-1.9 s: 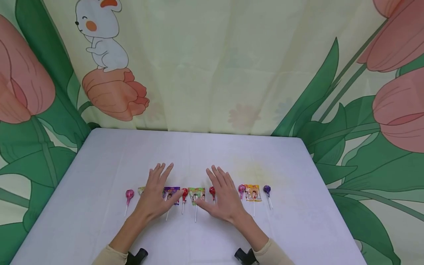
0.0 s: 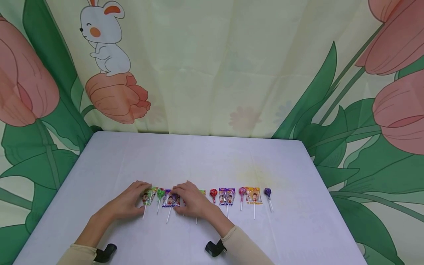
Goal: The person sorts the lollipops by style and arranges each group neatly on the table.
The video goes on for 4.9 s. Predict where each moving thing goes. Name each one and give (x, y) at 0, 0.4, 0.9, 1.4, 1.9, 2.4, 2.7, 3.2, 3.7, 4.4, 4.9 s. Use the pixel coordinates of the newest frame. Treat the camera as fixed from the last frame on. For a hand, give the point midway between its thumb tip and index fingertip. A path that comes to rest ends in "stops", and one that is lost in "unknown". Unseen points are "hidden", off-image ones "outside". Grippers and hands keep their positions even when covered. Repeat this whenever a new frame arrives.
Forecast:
green flat-wrapped lollipop: (148, 196) (149, 195) (149, 192) (151, 173) (152, 166) stops
purple flat-wrapped lollipop: (171, 199) (171, 199) (171, 199) (171, 199) (171, 199) (171, 199) (171, 199) (172, 199) (172, 200) (172, 188) (170, 174)
left hand: (150, 198) (151, 198) (149, 194) (151, 175) (153, 168) stops

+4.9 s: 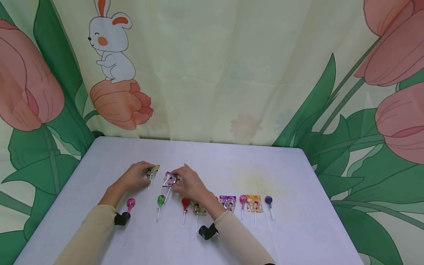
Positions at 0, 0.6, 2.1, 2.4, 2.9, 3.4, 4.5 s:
purple flat-wrapped lollipop: (171, 180) (168, 174) stops
right hand: (173, 180) (171, 175) (168, 170) (172, 174) (173, 184) (180, 192) (196, 205)

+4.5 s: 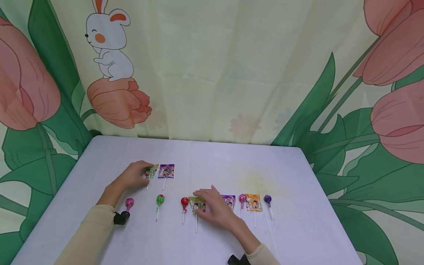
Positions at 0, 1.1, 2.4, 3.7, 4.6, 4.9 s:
green flat-wrapped lollipop: (197, 205) (196, 206) (198, 202) (190, 180) (183, 173) (182, 172)
right hand: (196, 204) (198, 209) (199, 204) (190, 182) (184, 173) (183, 172)

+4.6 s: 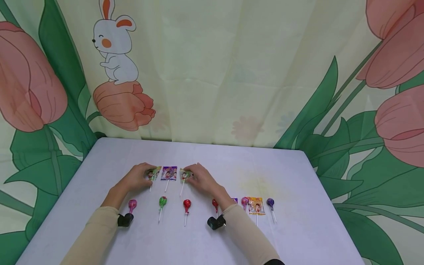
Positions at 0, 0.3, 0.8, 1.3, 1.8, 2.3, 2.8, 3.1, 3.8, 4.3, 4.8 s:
right hand: (186, 175) (186, 174) (185, 174) (186, 175) (187, 181) (191, 188) (195, 193) (198, 196) (207, 199) (215, 201) (220, 204)

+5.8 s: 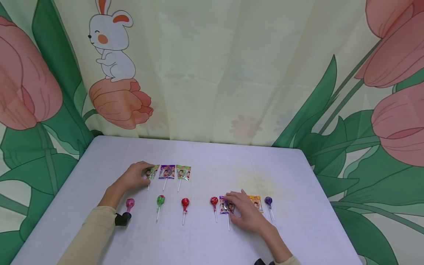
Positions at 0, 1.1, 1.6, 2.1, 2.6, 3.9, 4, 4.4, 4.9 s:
purple flat-wrapped lollipop: (227, 205) (228, 202) (227, 197) (223, 192) (215, 186) (204, 178) (203, 177) (200, 175) (200, 175)
right hand: (229, 208) (229, 206) (228, 201) (224, 196) (217, 189) (205, 180) (205, 179) (201, 177) (201, 177)

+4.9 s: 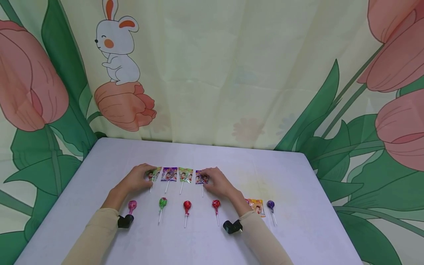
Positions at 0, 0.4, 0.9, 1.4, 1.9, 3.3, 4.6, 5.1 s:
right hand: (204, 180) (205, 181) (208, 186) (211, 192) (213, 197) (239, 200) (259, 209) (259, 210)

